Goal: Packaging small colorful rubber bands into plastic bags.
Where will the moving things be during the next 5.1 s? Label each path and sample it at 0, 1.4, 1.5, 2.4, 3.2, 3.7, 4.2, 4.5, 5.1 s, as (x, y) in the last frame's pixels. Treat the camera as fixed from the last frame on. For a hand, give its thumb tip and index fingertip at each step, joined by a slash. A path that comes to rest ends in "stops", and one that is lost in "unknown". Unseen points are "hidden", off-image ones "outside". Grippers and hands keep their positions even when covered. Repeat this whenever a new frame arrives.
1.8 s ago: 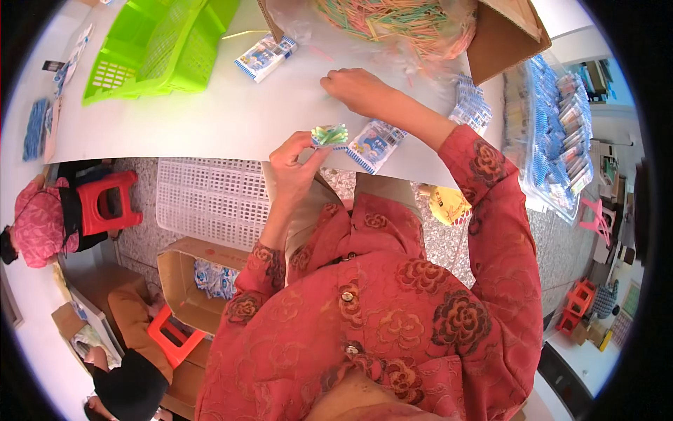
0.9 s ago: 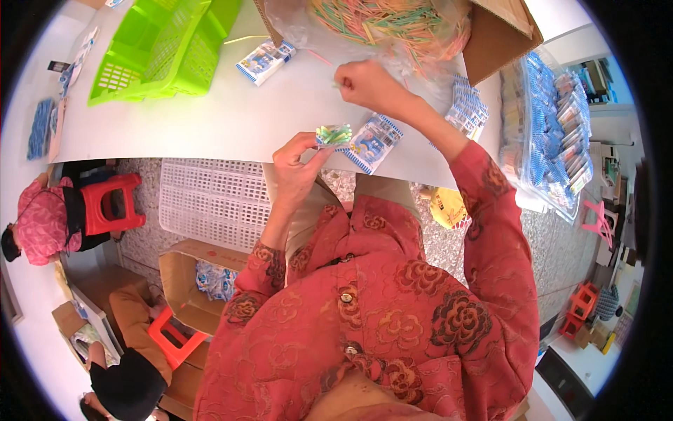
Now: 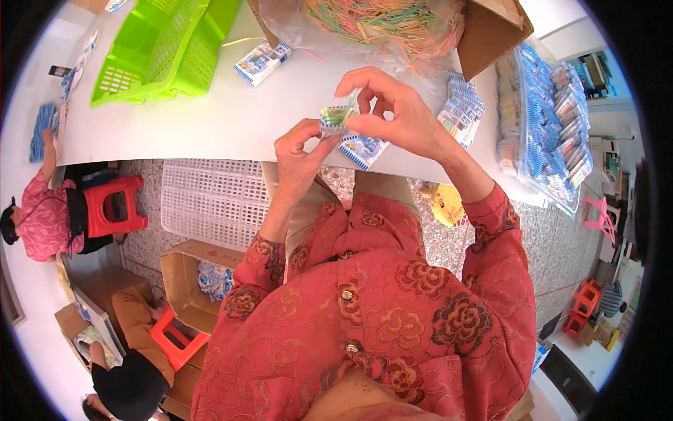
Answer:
blue-and-white plastic bag with green bands: (336, 119) (381, 111) (385, 113) (449, 128) stops
blue-and-white printed plastic bag: (363, 149) (363, 149) (363, 149) (363, 149) (373, 133) (382, 136) (383, 130) (371, 146) (362, 134)
left hand: (335, 139)/(333, 128) (366, 120)/(362, 113) (372, 129)/(369, 122) (357, 152)/(349, 124) (356, 145)/(357, 139) (363, 146)/(359, 144) (364, 141)/(358, 142) (359, 148)/(352, 149) (357, 137)/(351, 135)
right hand: (352, 123)/(342, 101) (394, 104)/(391, 106) (398, 108)/(393, 105) (451, 122)/(471, 110) (382, 132)/(385, 122) (380, 134)/(384, 125) (393, 142)/(395, 116) (378, 156)/(379, 146) (370, 134)/(368, 129)

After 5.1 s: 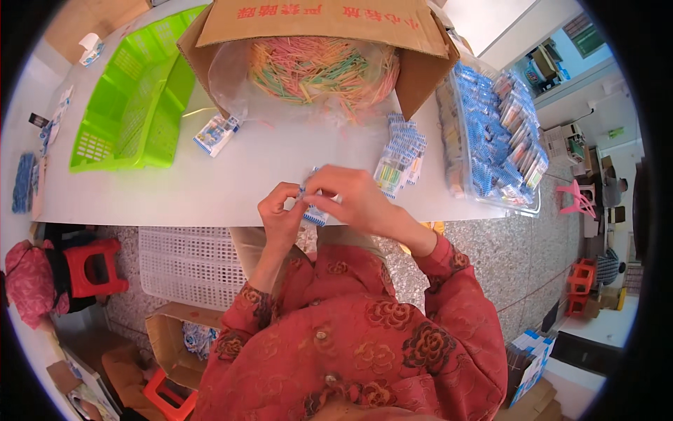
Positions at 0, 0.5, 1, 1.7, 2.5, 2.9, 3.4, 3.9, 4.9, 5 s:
blue-and-white printed plastic bag: (306, 197) (304, 181) (309, 181) (309, 181) (311, 181) (311, 182) (309, 178) (311, 184) (317, 178) (315, 179)
bunch of mostly yellow rubber bands: hidden hidden hidden (343, 83) (366, 61) (339, 75) (343, 112) (337, 147) (339, 140) (339, 140)
right hand: (315, 194)/(313, 189) (360, 92)/(346, 80) (363, 90)/(354, 87) (351, 93)/(348, 89) (358, 72)/(359, 67) (327, 86)/(330, 77) (329, 118)/(327, 121) (324, 157)/(323, 161) (322, 159)/(320, 156) (324, 155)/(322, 154)

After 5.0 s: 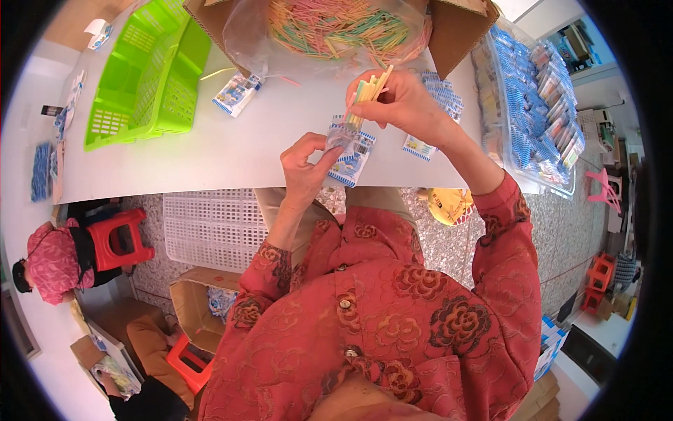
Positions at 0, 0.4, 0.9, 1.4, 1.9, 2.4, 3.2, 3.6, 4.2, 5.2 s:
blue-and-white printed plastic bag: (343, 136) (345, 133) (336, 127) (342, 126) (347, 123) (345, 126) (345, 115) (345, 112) (333, 114) (391, 147)
bunch of mostly yellow rubber bands: (368, 95) (367, 97) (363, 99) (362, 90) (364, 84) (365, 87) (351, 99) (345, 106) (334, 116) (389, 156)
left hand: (337, 149)/(333, 147) (337, 145)/(330, 143) (333, 139)/(326, 137) (340, 139)/(333, 136) (340, 140)/(333, 137) (341, 138)/(335, 135) (345, 130)/(340, 127) (344, 129)/(340, 125) (336, 126)/(334, 117) (354, 156)/(349, 143)
right hand: (352, 110)/(349, 109) (349, 114)/(348, 112) (346, 116)/(344, 112) (344, 109)/(341, 105) (347, 99)/(347, 100) (345, 104)/(343, 102) (342, 80)/(330, 85) (349, 79)/(329, 79) (351, 103)/(341, 93) (392, 145)/(392, 134)

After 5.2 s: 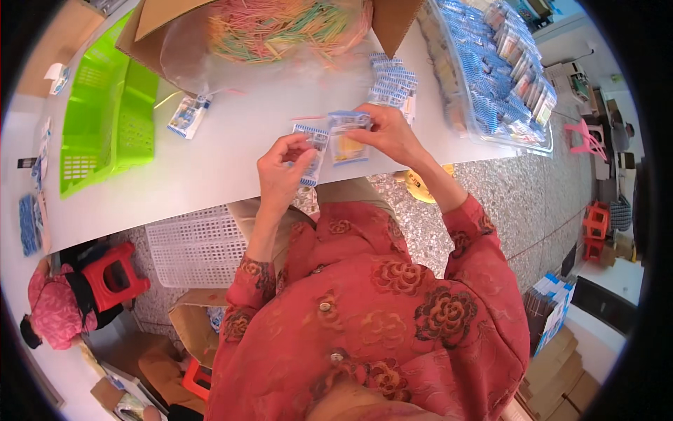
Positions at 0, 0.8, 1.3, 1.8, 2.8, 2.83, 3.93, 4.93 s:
blue-and-white printed plastic bag: (349, 137) (380, 117) stops
blue-and-white printed plastic bag: (310, 147) (310, 147) (310, 147) (310, 147) (308, 154) (308, 154) (307, 151) (304, 160)
bunch of mostly yellow rubber bands: (349, 146) (379, 122) stops
left hand: (312, 153)/(305, 141) (310, 163)/(290, 141) (311, 161)/(291, 140) (311, 161)/(296, 146) (309, 160)/(289, 138) (309, 160)/(289, 138) (304, 157)/(285, 140) (305, 170)/(300, 171)
right hand: (349, 135)/(349, 124) (383, 111)/(391, 87) (319, 144)/(315, 115) (321, 139)/(319, 122) (320, 139)/(314, 130) (319, 139)/(314, 129) (321, 126)/(321, 121) (319, 160)/(311, 133)

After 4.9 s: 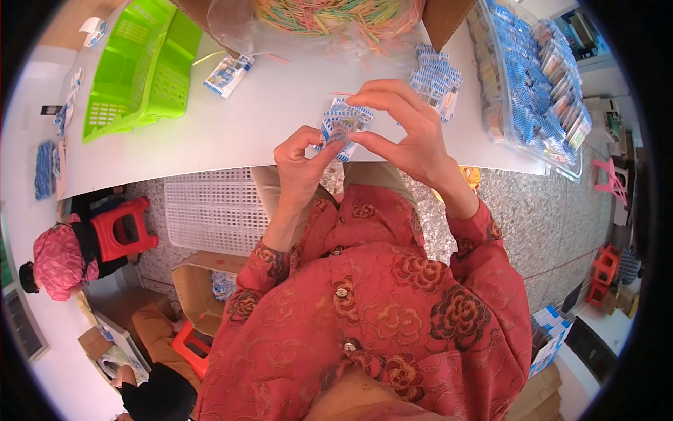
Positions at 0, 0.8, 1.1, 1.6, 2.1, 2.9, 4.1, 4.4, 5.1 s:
blue-and-white printed plastic bag: (345, 123) (335, 166) (329, 155) (333, 140) (333, 133) (310, 128) (307, 130) (308, 131) (314, 131)
bunch of yellow and orange rubber bands: hidden hidden hidden hidden hidden hidden hidden (372, 27) (372, 2)
left hand: (338, 144)/(333, 144) (340, 171)/(338, 162) (332, 162)/(330, 154) (338, 141)/(334, 138) (335, 138)/(328, 136) (319, 140)/(302, 149) (316, 143)/(304, 144) (317, 144)/(305, 143) (317, 145)/(311, 128)
right hand: (356, 132)/(353, 104) (350, 173)/(351, 164) (344, 163)/(343, 158) (349, 139)/(342, 131) (345, 146)/(342, 134) (383, 27)/(373, 19) (370, 38)/(371, 32) (374, 38)/(377, 32) (376, 9)/(376, 5)

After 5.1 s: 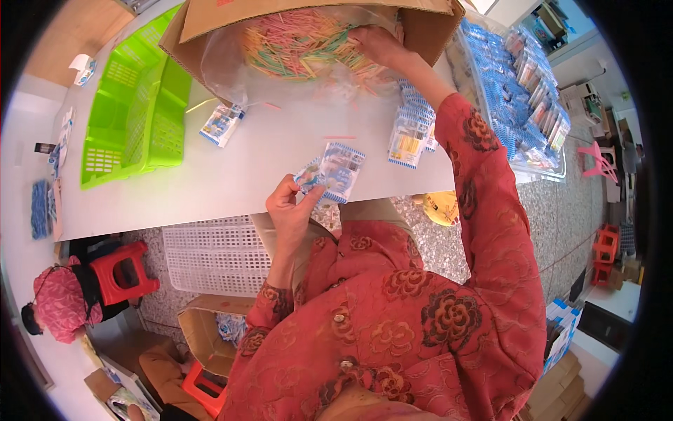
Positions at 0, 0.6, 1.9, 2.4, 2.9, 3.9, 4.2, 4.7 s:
blue-and-white printed plastic bag: (310, 176) (310, 178) (308, 173) (317, 164) (320, 173) (324, 176) (325, 168) (311, 166)
bunch of yellow and orange rubber bands: (352, 39) (341, 51) (346, 100) (362, 118) (364, 185) (352, 165) (332, 148) (312, 161)
left hand: (315, 189)/(307, 173) (320, 189)/(306, 197) (317, 186)/(304, 191) (321, 178)/(314, 182) (326, 177)/(319, 180) (335, 182)/(329, 180) (334, 181)/(326, 177) (317, 180)/(312, 176)
right hand: (357, 45)/(356, 41) (346, 55)/(343, 53) (338, 107)/(336, 105) (339, 128)/(333, 120) (347, 179)/(327, 179) (341, 177)/(332, 176) (329, 159)/(320, 153) (330, 107)/(321, 100)

